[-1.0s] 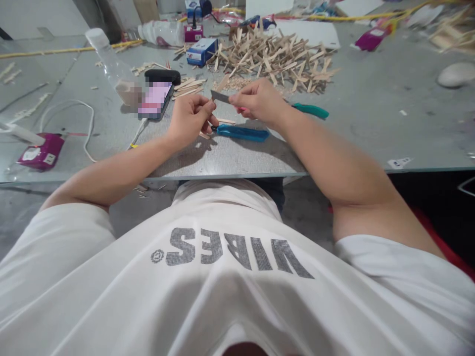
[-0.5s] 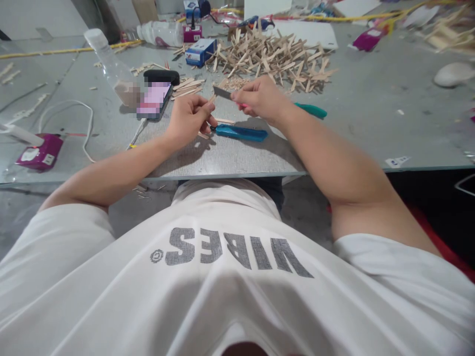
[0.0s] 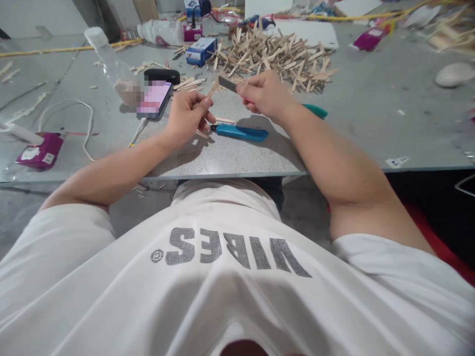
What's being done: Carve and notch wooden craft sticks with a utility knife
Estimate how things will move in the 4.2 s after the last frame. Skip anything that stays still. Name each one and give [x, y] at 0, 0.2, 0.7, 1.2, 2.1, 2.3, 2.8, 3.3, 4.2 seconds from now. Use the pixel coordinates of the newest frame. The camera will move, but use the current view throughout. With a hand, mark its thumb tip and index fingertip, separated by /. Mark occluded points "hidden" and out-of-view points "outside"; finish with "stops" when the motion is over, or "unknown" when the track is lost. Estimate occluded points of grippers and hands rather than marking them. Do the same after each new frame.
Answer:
grey utility knife blade: [229, 85] [225, 97] [226, 92] [226, 93] [227, 91] [221, 103] [221, 100] [223, 101] [230, 88]
thin wooden craft stick: [212, 91] [213, 88] [212, 93] [212, 94] [212, 95] [210, 101] stops
right hand: [230, 90]/[247, 103] [226, 101]/[243, 111] [231, 96]/[243, 109] [227, 98]/[243, 110] [227, 96]/[243, 108] [221, 105]/[239, 115] [222, 103]/[240, 112] [217, 104]/[239, 112] [227, 91]/[244, 102]

